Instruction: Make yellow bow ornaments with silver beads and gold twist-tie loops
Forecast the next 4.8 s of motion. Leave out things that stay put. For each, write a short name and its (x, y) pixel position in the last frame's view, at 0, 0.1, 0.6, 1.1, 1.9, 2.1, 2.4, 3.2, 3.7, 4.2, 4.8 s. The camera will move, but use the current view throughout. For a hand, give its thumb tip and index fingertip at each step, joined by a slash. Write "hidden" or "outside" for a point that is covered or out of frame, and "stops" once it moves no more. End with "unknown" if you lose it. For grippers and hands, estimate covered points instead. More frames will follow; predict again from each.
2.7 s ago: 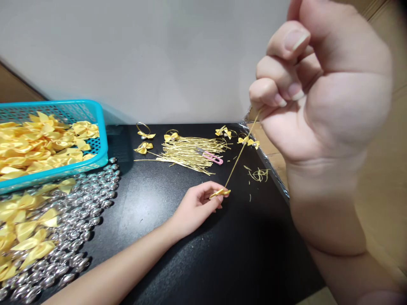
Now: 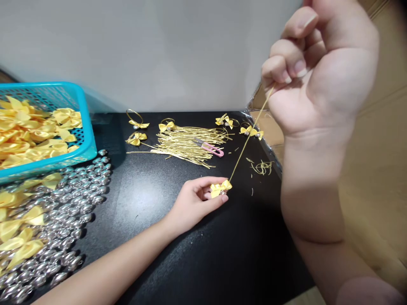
yellow ribbon bow: (221, 188) (222, 188) (226, 189) (228, 192) (215, 176) (220, 181) (225, 192) (221, 195) (210, 191) (204, 190) (206, 195)
gold cord: (249, 137) (250, 134) (248, 133) (249, 137) (244, 136) (245, 133) (247, 135) (240, 148) (247, 151) (228, 187) hidden
silver bead: hidden hidden (226, 196) (229, 198) (217, 183) (218, 191) (225, 198) hidden hidden (208, 191) hidden
left hand: (229, 200)/(229, 184) (229, 199)/(229, 184) (227, 192)/(231, 184) (228, 195)/(233, 183) (216, 183)/(216, 169) (219, 186)/(221, 174) (223, 195)/(228, 183) (231, 205)/(228, 195) (225, 200)/(226, 192) (207, 184)/(210, 177) (207, 184)/(209, 181)
right hand: outside/(336, 19) outside/(340, 13) outside/(325, 5) outside/(327, 5) outside outside outside (274, 1)/outside (298, 48)/(304, 55) (244, 158)/(247, 175) (211, 197)/(233, 199)

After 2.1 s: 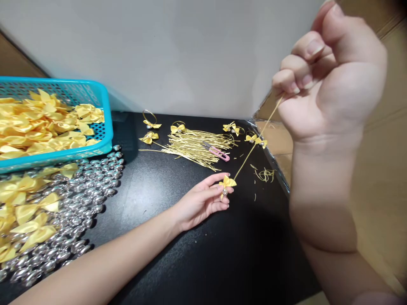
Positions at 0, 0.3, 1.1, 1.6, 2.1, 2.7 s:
yellow ribbon bow: (227, 183) (231, 194) (227, 196) (218, 191) (212, 190) (214, 195)
gold cord: (257, 141) (259, 142) (252, 153) (257, 157) (235, 189) hidden
silver bead: (225, 192) (231, 200) hidden hidden (216, 192) hidden
left hand: (226, 188)/(228, 177) (229, 196)/(234, 186) (237, 207)/(234, 197) (232, 201)/(232, 193) (215, 185)/(218, 179) (215, 185)/(217, 183)
right hand: (329, 12)/(329, 21) (332, 4)/(329, 12) (291, 38)/(294, 38) (307, 73)/(312, 80) (252, 163)/(253, 180) (217, 198)/(239, 201)

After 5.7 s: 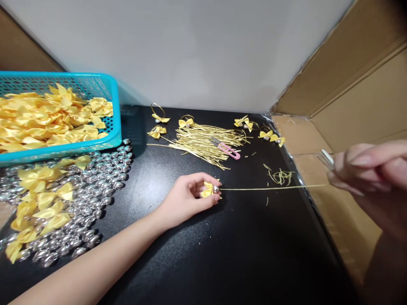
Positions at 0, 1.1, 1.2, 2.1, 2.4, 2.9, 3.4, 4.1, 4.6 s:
gold cord: (273, 187) (256, 188) (248, 189) hidden hidden hidden hidden hidden (239, 202)
left hand: (223, 201)/(219, 190) (222, 202)/(221, 194) (222, 202)/(222, 194) (221, 202)/(223, 198) (221, 201)/(224, 197) (221, 202)/(225, 197) (220, 202)/(224, 198) (221, 202)/(224, 200) (223, 199)/(223, 196)

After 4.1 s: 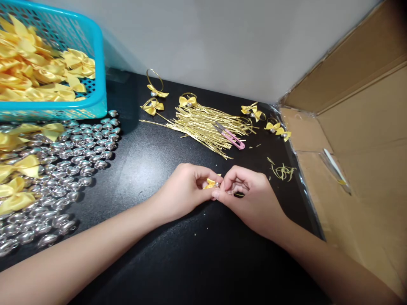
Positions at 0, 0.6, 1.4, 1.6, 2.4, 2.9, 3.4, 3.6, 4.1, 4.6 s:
yellow ribbon bow: (212, 182) (210, 181) (210, 180) (210, 181) (210, 180) (224, 175) (227, 179) (226, 181) (223, 177) (222, 178)
gold cord: hidden (243, 195) hidden hidden hidden (235, 193) (209, 205) (220, 208) (229, 199) (225, 199)
silver bead: (217, 185) (216, 183) (216, 182) (215, 182) (215, 181) (219, 177) (198, 222) (202, 219) (210, 210) (217, 202)
left hand: (222, 193)/(225, 191) (224, 190)/(224, 187) (220, 191)/(222, 187) (219, 190)/(221, 189) (220, 189)/(224, 183) (214, 184)/(222, 162) (218, 180)/(223, 170) (219, 182)/(224, 168) (220, 187)/(220, 179) (220, 186)/(222, 182)
right hand: (216, 193)/(226, 195) (218, 192)/(216, 192) (223, 188)/(217, 195) (222, 190)/(217, 196) (221, 185)/(217, 193) (231, 173)/(229, 177) (233, 178)/(229, 181) (230, 179)/(229, 183) (237, 183)/(238, 191) (233, 190)/(233, 201)

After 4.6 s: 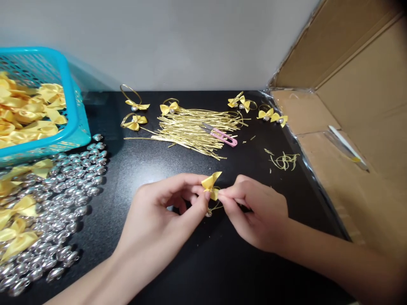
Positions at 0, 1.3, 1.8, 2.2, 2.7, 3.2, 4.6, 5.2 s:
yellow ribbon bow: (212, 186) (209, 189) (209, 189) (209, 189) (211, 192) (211, 189) (220, 202) (219, 197)
left hand: (210, 195)/(212, 189) (211, 197)/(213, 185) (211, 197)/(213, 186) (212, 197)/(212, 186) (210, 200)/(215, 193) (199, 195)/(206, 184) (207, 209)/(212, 217) (222, 209)/(223, 195)
right hand: (224, 196)/(225, 209) (224, 201)/(228, 211) (222, 202)/(226, 211) (224, 199)/(227, 210) (223, 201)/(226, 215) (218, 189)/(223, 199) (219, 201)/(218, 204) (221, 197)/(223, 199)

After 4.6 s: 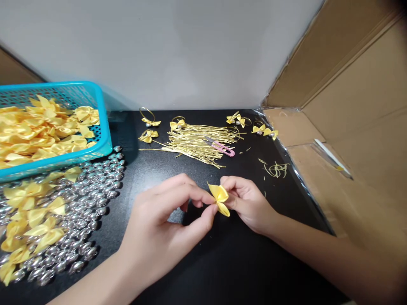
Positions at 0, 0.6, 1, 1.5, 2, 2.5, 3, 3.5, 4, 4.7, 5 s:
yellow ribbon bow: (219, 199) (219, 195) (213, 198) (206, 199) (207, 200) (205, 196) (208, 192) (208, 192) (208, 192) (212, 198) (216, 203)
metal sewing needle: hidden hidden hidden (219, 204) (220, 205) (217, 199) (218, 193) (218, 193) (218, 194) (219, 199) (224, 202)
left hand: (209, 204)/(214, 209) (221, 204)/(222, 194) (217, 199)/(212, 202) (216, 203)/(217, 197) (215, 203)/(215, 204) (213, 198)/(208, 199) (213, 193)/(210, 200) (212, 194)/(209, 199) (213, 193)/(213, 195) (217, 199)/(220, 199) (217, 207)/(219, 200)
right hand: (219, 198)/(219, 203) (220, 194)/(222, 199) (219, 192)/(224, 200) (228, 204)/(233, 218) (225, 209)/(228, 224) (222, 203)/(224, 212) (224, 196)/(224, 207) (224, 196)/(225, 207) (225, 198)/(223, 208) (227, 204)/(223, 213) (229, 203)/(231, 212)

